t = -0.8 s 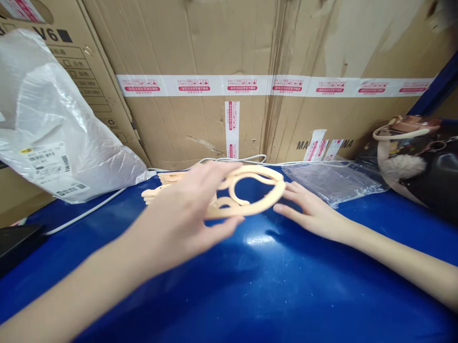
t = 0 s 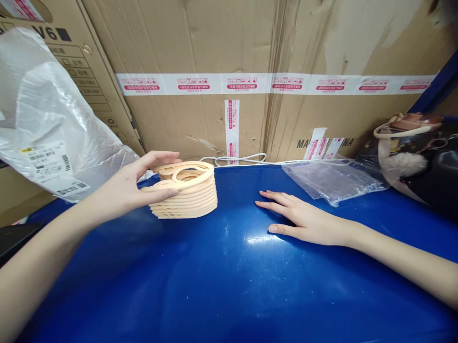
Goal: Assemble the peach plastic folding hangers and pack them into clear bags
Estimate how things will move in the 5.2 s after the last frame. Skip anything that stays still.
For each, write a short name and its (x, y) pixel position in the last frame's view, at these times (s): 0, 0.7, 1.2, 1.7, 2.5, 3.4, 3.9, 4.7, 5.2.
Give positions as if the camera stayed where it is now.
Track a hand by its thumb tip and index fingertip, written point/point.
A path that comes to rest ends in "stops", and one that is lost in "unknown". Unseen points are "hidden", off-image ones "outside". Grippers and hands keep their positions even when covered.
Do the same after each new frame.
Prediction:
left hand: (180, 189)/(178, 158) (179, 188)/(177, 153) (179, 188)/(178, 153) (180, 188)/(179, 153) (179, 188)/(178, 153) (163, 173)/(164, 170) (164, 173)/(167, 170) (166, 171)/(166, 172) (190, 185)/(204, 170)

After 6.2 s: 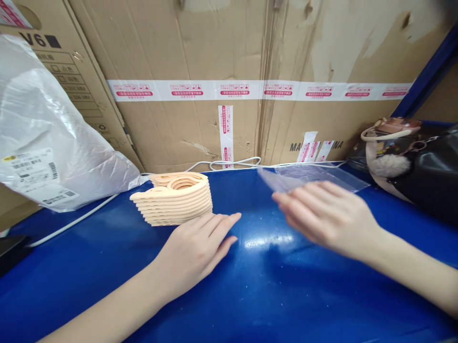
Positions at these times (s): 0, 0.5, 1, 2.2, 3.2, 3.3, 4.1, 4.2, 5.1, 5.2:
clear plastic bag: (304, 186) (292, 241) (287, 241) (285, 245) (285, 247) (285, 247) (287, 239) (289, 240) (266, 230) (266, 230)
left hand: (232, 237)/(241, 217) (216, 222)/(224, 219) (212, 225)/(223, 220) (236, 273)/(240, 218) (238, 289)/(242, 217) (240, 290)/(242, 217) (242, 273)/(242, 218) (242, 274)/(243, 218) (247, 285)/(238, 218) (247, 286)/(237, 218)
right hand: (290, 211)/(277, 206) (267, 306)/(268, 315) (273, 306)/(257, 311) (280, 245)/(257, 228) (274, 279)/(243, 222) (275, 279)/(243, 223) (274, 257)/(248, 220) (281, 253)/(253, 220) (300, 251)/(269, 214) (298, 250)/(268, 215)

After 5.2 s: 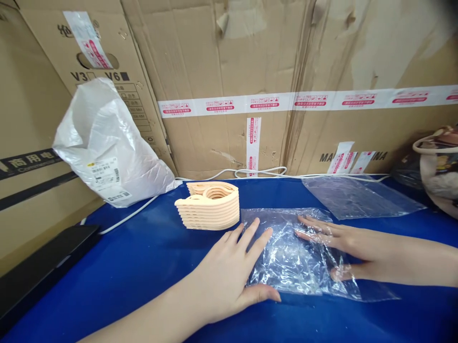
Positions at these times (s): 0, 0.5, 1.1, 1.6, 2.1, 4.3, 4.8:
clear plastic bag: (306, 252) (302, 253) (302, 260) (302, 262) (302, 263) (298, 252) (297, 252)
left hand: (284, 303)/(269, 232) (283, 310)/(267, 234) (284, 312)/(266, 235) (282, 314)/(267, 236) (283, 315)/(267, 235) unknown
right hand: (335, 275)/(300, 231) (333, 276)/(299, 233) (331, 282)/(297, 234) (332, 284)/(296, 234) (332, 284)/(297, 234) (324, 276)/(297, 233) (326, 276)/(297, 233)

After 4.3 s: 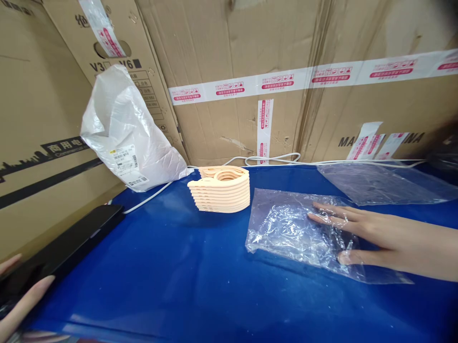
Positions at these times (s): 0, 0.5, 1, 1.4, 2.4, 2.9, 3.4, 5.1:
peach plastic folding hanger: (221, 176) (221, 176) (221, 176) (221, 176) (223, 172) (314, 236) (323, 245) hidden
clear plastic bag: (311, 232) (311, 232) (308, 233) (324, 244) (319, 240) (312, 255) (303, 278) (311, 260)
right hand: (340, 256)/(310, 215) (342, 257)/(311, 215) (342, 257)/(310, 216) (361, 272)/(317, 221) (357, 250)/(321, 206) unknown

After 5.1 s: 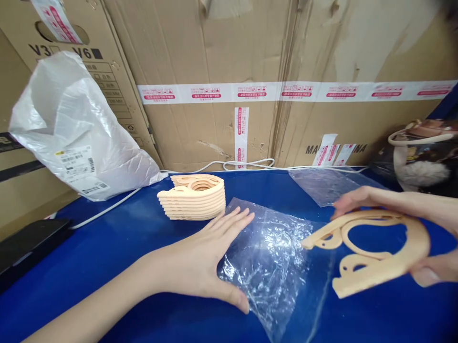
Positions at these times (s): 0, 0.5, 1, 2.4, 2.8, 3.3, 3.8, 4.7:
peach plastic folding hanger: hidden (364, 208) (347, 232) (260, 228) (259, 226) (255, 226) (253, 227) (256, 229)
clear plastic bag: (276, 267) (283, 258) (290, 264) (289, 264) (289, 263) (289, 263) (289, 265) (290, 273)
left hand: (253, 313)/(252, 214) (268, 299)/(256, 222) (273, 282)/(261, 229) (287, 314)/(291, 267) (285, 313)/(289, 268) (285, 314)/(288, 268) (284, 323)/(286, 269) (286, 333)/(286, 275)

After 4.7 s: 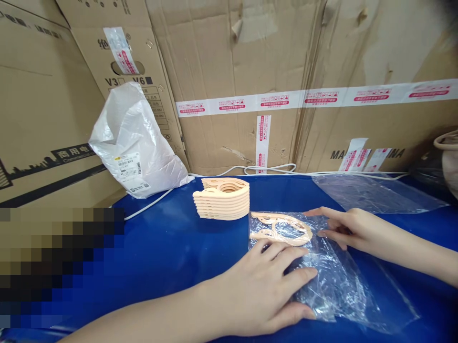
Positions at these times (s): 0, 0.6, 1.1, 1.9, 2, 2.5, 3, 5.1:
peach plastic folding hanger: (223, 187) (223, 187) (223, 187) (224, 186) (224, 186) (307, 232) (326, 248) (337, 269)
left hand: (321, 322)/(318, 273) (322, 330)/(320, 278) (331, 328)/(327, 268) (224, 197)/(229, 175) (225, 197)/(230, 174) (310, 264)/(306, 209) (336, 297)/(316, 223) (317, 312)/(295, 239)
right hand: (317, 231)/(300, 215) (329, 221)/(311, 210) (343, 206)/(331, 209) (375, 290)/(356, 257) (370, 285)/(350, 252) (346, 222)/(344, 228) (339, 237)/(318, 218) (378, 291)/(360, 257)

